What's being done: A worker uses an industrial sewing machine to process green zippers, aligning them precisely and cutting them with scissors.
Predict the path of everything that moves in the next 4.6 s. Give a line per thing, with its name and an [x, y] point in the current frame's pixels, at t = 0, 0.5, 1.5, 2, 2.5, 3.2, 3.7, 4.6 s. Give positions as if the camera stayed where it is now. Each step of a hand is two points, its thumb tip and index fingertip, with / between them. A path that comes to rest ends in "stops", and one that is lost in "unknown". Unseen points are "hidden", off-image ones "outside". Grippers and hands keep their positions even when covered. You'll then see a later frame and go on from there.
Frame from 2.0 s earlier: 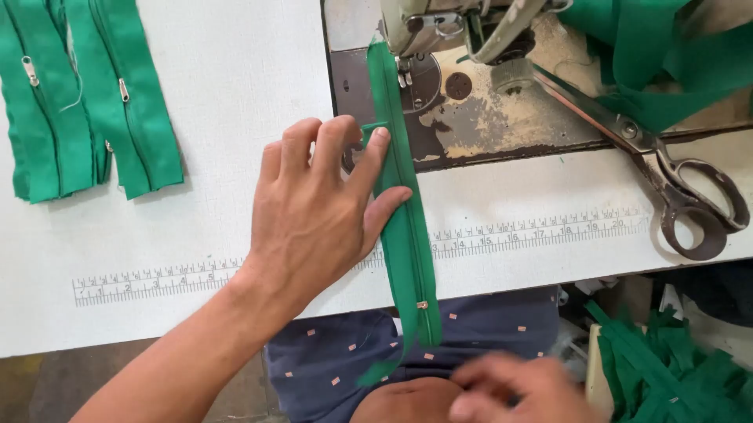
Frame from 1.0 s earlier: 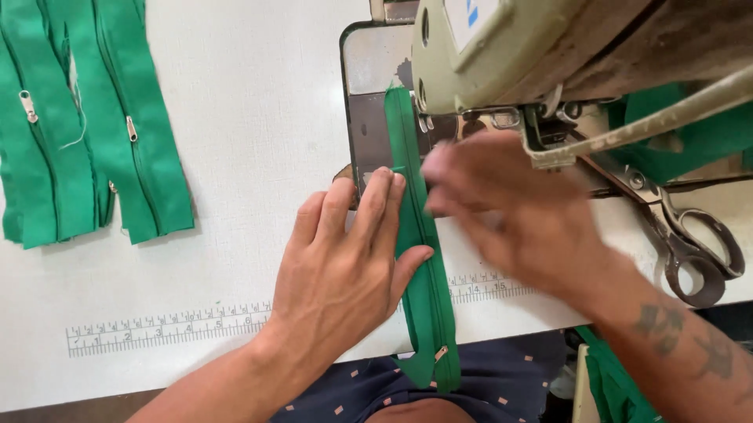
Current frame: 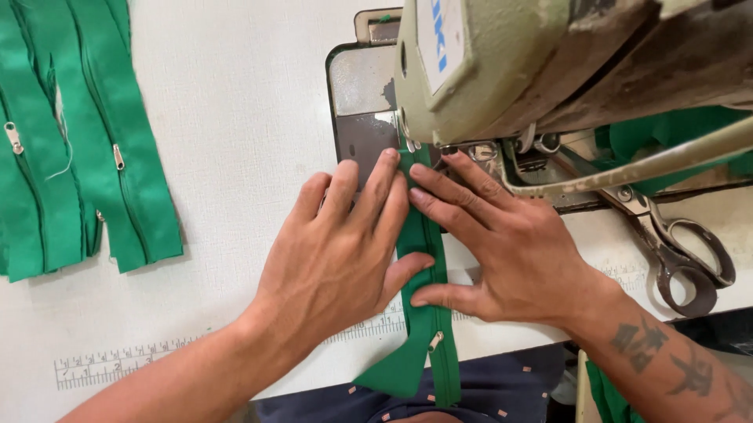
green zipper with fabric strip: [421, 241] [424, 231] [413, 241] [414, 236] [419, 233] [416, 231] [417, 225] [430, 270]
left hand: [432, 260]/[399, 172] [435, 245]/[398, 159] [421, 259]/[401, 181] [425, 260]/[407, 180] [429, 258]/[412, 176] [427, 254]/[411, 173] [429, 245]/[413, 166] [378, 376]/[357, 361]
right hand: [412, 302]/[409, 194] [411, 288]/[414, 181] [553, 112]/[439, 149] [554, 103]/[482, 101] outside [616, 162]/[629, 151] [501, 128]/[472, 102] [439, 330]/[427, 310]

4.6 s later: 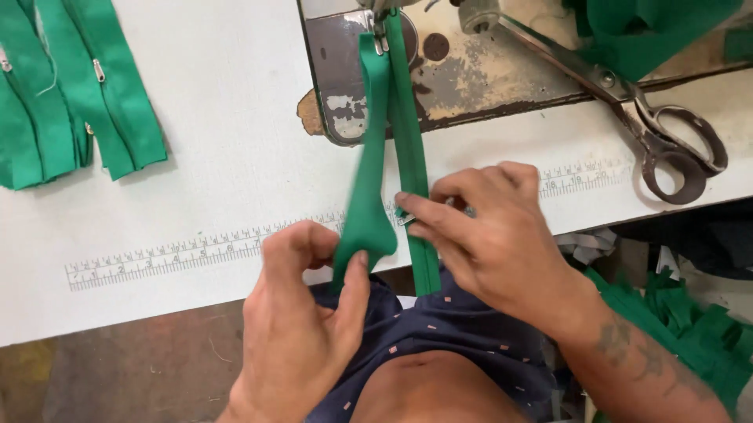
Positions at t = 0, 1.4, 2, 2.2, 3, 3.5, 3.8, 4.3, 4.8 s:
green zipper with fabric strip: [402, 159] [398, 160] [397, 166] [398, 161] [400, 165] [397, 158] [394, 157] [394, 142] [380, 94]
left hand: [358, 261]/[335, 245] [433, 303]/[445, 302] [384, 150]/[383, 110] [392, 161]/[385, 117] [393, 165]/[389, 119] [394, 167]/[386, 122] [397, 178]/[380, 113] [394, 159]/[375, 97] [390, 116]/[369, 59]
right hand: [417, 223]/[402, 198] [435, 263]/[426, 262] [416, 284]/[409, 313] [417, 290]/[403, 317] [421, 303]/[397, 304] [437, 238]/[444, 213] [399, 201]/[392, 139] [398, 182]/[387, 120] [400, 134]/[380, 76]

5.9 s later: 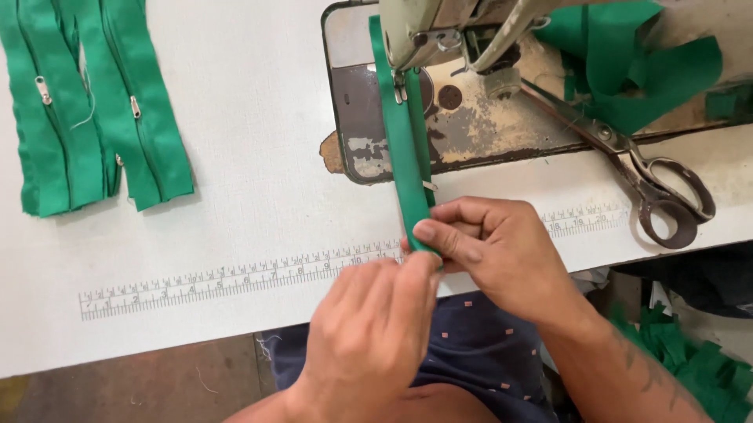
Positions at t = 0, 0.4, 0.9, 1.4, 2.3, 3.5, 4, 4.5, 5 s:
green zipper with fabric strip: [402, 123] [401, 128] [400, 124] [399, 119] [374, 57] [388, 95] stops
left hand: [436, 274]/[425, 265] [391, 191]/[393, 166] [409, 203]/[397, 166] [421, 226]/[398, 157] [408, 173]/[390, 112] [386, 177]/[394, 156] [387, 180]/[397, 162] [388, 190]/[404, 163] [392, 202]/[402, 173]
right hand: [420, 227]/[419, 233] [406, 265]/[417, 277] [401, 268]/[421, 291] [410, 217]/[408, 165] [410, 167]/[399, 119] [412, 197]/[432, 210] [405, 196]/[427, 214] [439, 169]/[446, 144] [412, 244]/[405, 197]

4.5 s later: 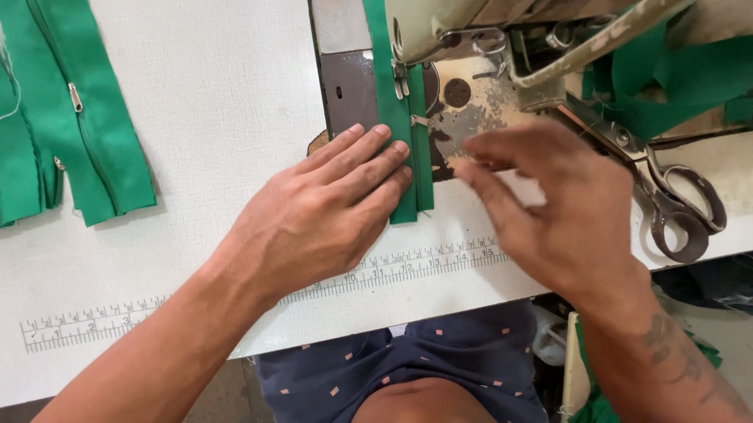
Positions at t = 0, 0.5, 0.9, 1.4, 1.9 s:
green zipper with fabric strip: [394, 100] [396, 98] [394, 95] [388, 77] [389, 72]
left hand: [391, 203]/[408, 173] [395, 218]/[407, 186] [398, 229]/[405, 186] [356, 66]/[386, 16] [389, 19]/outside
right hand: [449, 183]/[459, 156] [416, 263]/[410, 213] [421, 258]/[413, 207] [416, 240]/[409, 191] [421, 229]/[407, 181]

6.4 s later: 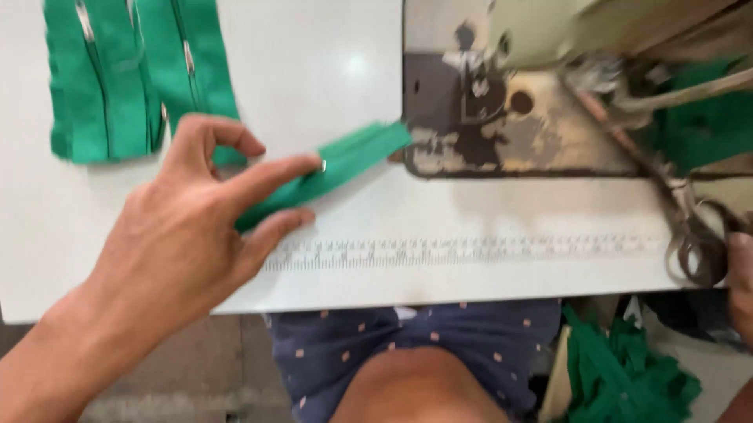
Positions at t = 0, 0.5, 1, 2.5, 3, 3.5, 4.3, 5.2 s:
green zipper with fabric strip: [288, 190] [306, 177] [310, 166] [241, 230] [392, 234] [401, 203] [407, 156] [397, 157]
large metal scissors: hidden [696, 232] [538, 309] [698, 293] [692, 222] [671, 211] [668, 190] [668, 190]
left hand: [303, 221]/[307, 159] [312, 200]/[302, 168] [310, 192]/[308, 158] [331, 264]/[347, 226] [440, 298]/[415, 262] [413, 236]/[398, 197] [419, 174]/[399, 120] [391, 297]/[397, 294]

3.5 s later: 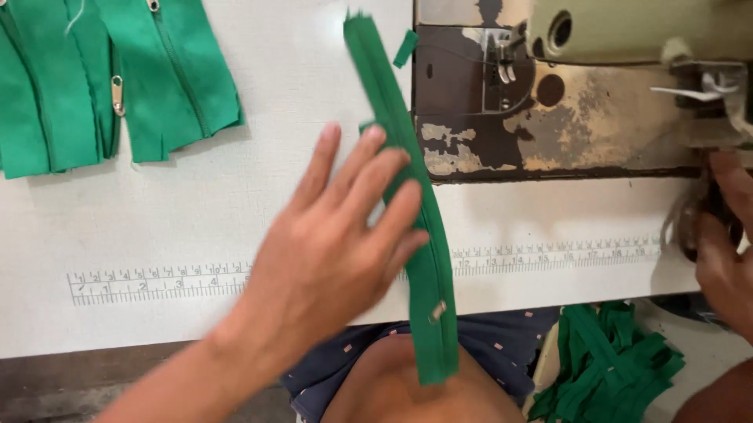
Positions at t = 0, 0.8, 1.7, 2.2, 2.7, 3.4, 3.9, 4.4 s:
green zipper with fabric strip: [414, 200] [422, 145] [410, 146] [411, 148] [434, 155] [452, 160] [455, 161] [454, 179]
large metal scissors: [706, 200] [716, 182] stops
left hand: [427, 236]/[412, 195] [435, 166]/[414, 103] [408, 315]/[413, 307] [429, 312]/[429, 318] [428, 319]/[430, 321] [436, 337]/[448, 326] [404, 345]/[410, 344] [471, 204]/[488, 109]
right hand: [690, 228]/[710, 165] [440, 273]/[439, 230] [450, 305]/[445, 307] [450, 319]/[448, 319] [471, 308]/[444, 314] [471, 324]/[461, 324] [537, 297]/[532, 296] [410, 371]/[428, 282]

